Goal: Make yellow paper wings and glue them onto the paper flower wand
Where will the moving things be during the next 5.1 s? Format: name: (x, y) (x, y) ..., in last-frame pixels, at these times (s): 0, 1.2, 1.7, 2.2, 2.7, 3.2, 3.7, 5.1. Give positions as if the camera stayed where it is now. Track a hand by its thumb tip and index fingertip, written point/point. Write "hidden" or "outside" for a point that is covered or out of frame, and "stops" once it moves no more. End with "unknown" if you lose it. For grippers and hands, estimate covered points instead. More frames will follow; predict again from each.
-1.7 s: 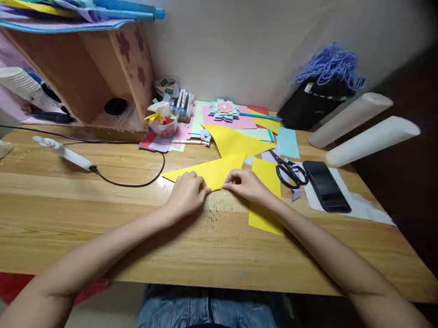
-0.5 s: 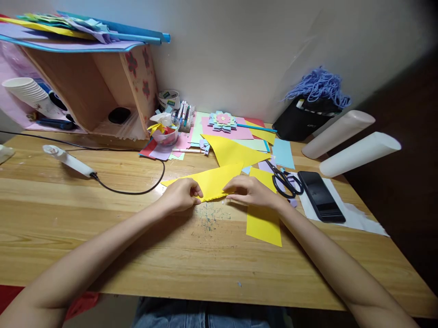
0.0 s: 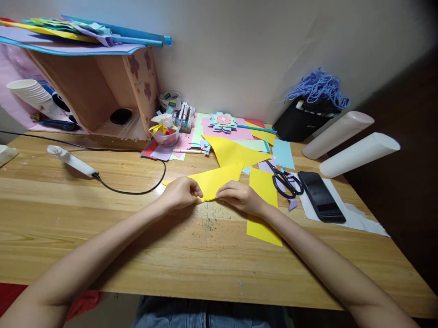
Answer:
pleated yellow paper triangle: (210, 184) (226, 230) (216, 209) (217, 208) (217, 208) (218, 208) (218, 208) (213, 182)
left hand: (201, 202)/(200, 197) (221, 206)/(216, 213) (202, 193)/(203, 194) (201, 200)/(203, 196) (201, 202)/(202, 191) (199, 202)/(202, 190) (199, 204)/(201, 193) (209, 193)/(208, 195)
right hand: (221, 200)/(216, 200) (232, 205)/(232, 209) (223, 192)/(220, 195) (224, 196)/(222, 197) (231, 200)/(228, 197) (243, 201)/(236, 195) (228, 194)/(227, 190) (219, 190)/(221, 195)

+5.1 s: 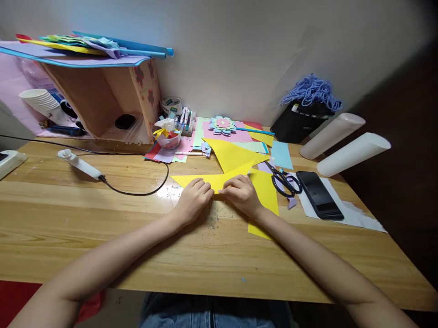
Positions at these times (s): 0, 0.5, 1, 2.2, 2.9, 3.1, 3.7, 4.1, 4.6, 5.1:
pleated yellow paper triangle: (215, 182) (216, 184) (214, 184) (221, 184) (216, 181) (216, 182) (217, 185) (225, 221) (219, 207) (221, 207)
left hand: (211, 193)/(210, 194) (213, 196)/(210, 199) (210, 196)/(204, 197) (213, 199)/(220, 192) (214, 195)/(214, 196) (214, 197)/(213, 198) (213, 196)/(209, 199) (223, 200)/(219, 207) (208, 196)/(209, 198) (207, 202)/(208, 203)
right hand: (220, 190)/(222, 194) (219, 196)/(222, 199) (220, 195)/(223, 196) (236, 195)/(239, 192) (223, 194)/(224, 196) (223, 194)/(226, 198) (225, 191)/(226, 196) (231, 200)/(228, 203) (222, 194)/(220, 195) (225, 197)/(223, 198)

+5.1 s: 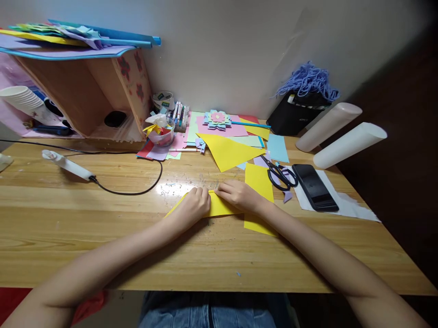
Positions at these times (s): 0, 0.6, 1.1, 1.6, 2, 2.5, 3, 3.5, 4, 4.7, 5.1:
pleated yellow paper triangle: (216, 204) (216, 203) (216, 203) (215, 205) (216, 210) (219, 185) stops
left hand: (202, 199)/(203, 200) (197, 202)/(197, 192) (206, 192)/(200, 195) (209, 193)/(206, 193) (211, 195)/(211, 195) (213, 205)/(223, 200) (214, 200)/(214, 203) (209, 198)/(206, 201) (205, 200)/(197, 196) (192, 200)/(195, 196) (220, 208)/(223, 196)
right hand: (220, 194)/(218, 194) (235, 193)/(234, 197) (229, 189)/(229, 190) (227, 194)/(225, 190) (218, 197)/(217, 194) (230, 201)/(221, 201) (220, 200)/(219, 202) (222, 197)/(223, 199) (235, 196)/(236, 201) (240, 200)/(245, 203) (244, 200)/(243, 205)

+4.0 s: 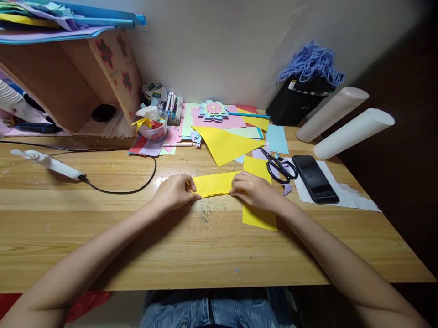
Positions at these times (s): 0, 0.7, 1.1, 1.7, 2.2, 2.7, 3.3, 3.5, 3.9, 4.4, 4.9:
pleated yellow paper triangle: (213, 185) (213, 185) (213, 182) (214, 182) (215, 181) (215, 216) (209, 198) (210, 198) (213, 199) (210, 198) (210, 197)
left hand: (201, 197)/(193, 193) (188, 197)/(191, 192) (217, 204)/(220, 191) (216, 201)/(217, 194) (215, 198)/(214, 196) (214, 198)/(213, 203) (205, 188)/(207, 189) (201, 190)/(202, 191) (201, 195)/(203, 195) (197, 202)/(195, 191) (194, 201)/(184, 194)
right hand: (232, 192)/(233, 196) (237, 195)/(243, 198) (242, 195)/(241, 200) (233, 193)/(230, 194) (222, 193)/(220, 195) (219, 199)/(219, 200) (214, 186)/(211, 188) (215, 186)/(213, 188) (219, 189)/(217, 191) (225, 195)/(214, 190) (239, 192)/(228, 185)

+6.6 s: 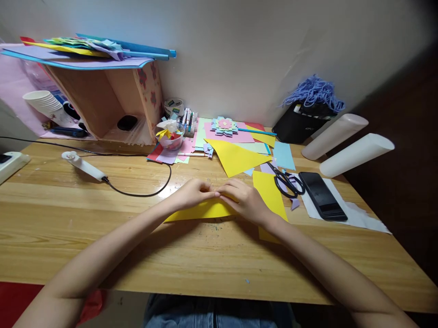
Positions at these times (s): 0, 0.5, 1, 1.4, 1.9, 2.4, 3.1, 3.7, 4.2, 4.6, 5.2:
pleated yellow paper triangle: (215, 209) (225, 187) (222, 192) (221, 192) (217, 192) (219, 193) (224, 193) (226, 192) (221, 191) (222, 190) (227, 222)
left hand: (222, 193)/(213, 202) (222, 193)/(225, 192) (218, 199)/(216, 201) (216, 199)/(206, 202) (208, 201)/(196, 202) (201, 202)/(189, 201) (195, 202)/(195, 200) (219, 199)/(216, 199) (217, 200)/(217, 201) (222, 200)/(217, 201) (225, 211)/(223, 213)
right hand: (220, 196)/(217, 195) (232, 192)/(230, 193) (227, 201)/(227, 202) (227, 197)/(230, 198) (231, 198)/(235, 199) (241, 199)/(247, 197) (251, 198)/(257, 197) (245, 199)/(243, 192) (228, 199)/(228, 203) (226, 198)/(229, 203) (232, 211)/(230, 213)

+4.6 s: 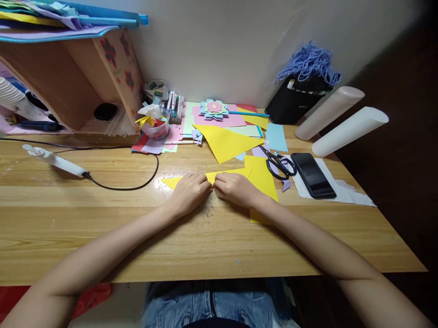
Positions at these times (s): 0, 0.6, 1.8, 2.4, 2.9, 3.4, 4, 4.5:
pleated yellow paper triangle: (211, 178) (216, 210) (209, 195) (214, 194) (218, 192) (211, 196) (215, 185) (213, 185)
left hand: (211, 188)/(207, 189) (214, 199)/(212, 201) (190, 201)/(193, 189) (182, 204)/(186, 193) (208, 187)/(202, 189) (208, 188)/(205, 192) (210, 193)/(208, 196) (210, 190)/(207, 192)
right hand: (216, 186)/(220, 191) (220, 199)/(219, 201) (232, 194)/(223, 191) (247, 191)/(237, 185) (247, 190)/(238, 187) (212, 189)/(213, 188) (221, 192)/(219, 194) (218, 189)/(218, 190)

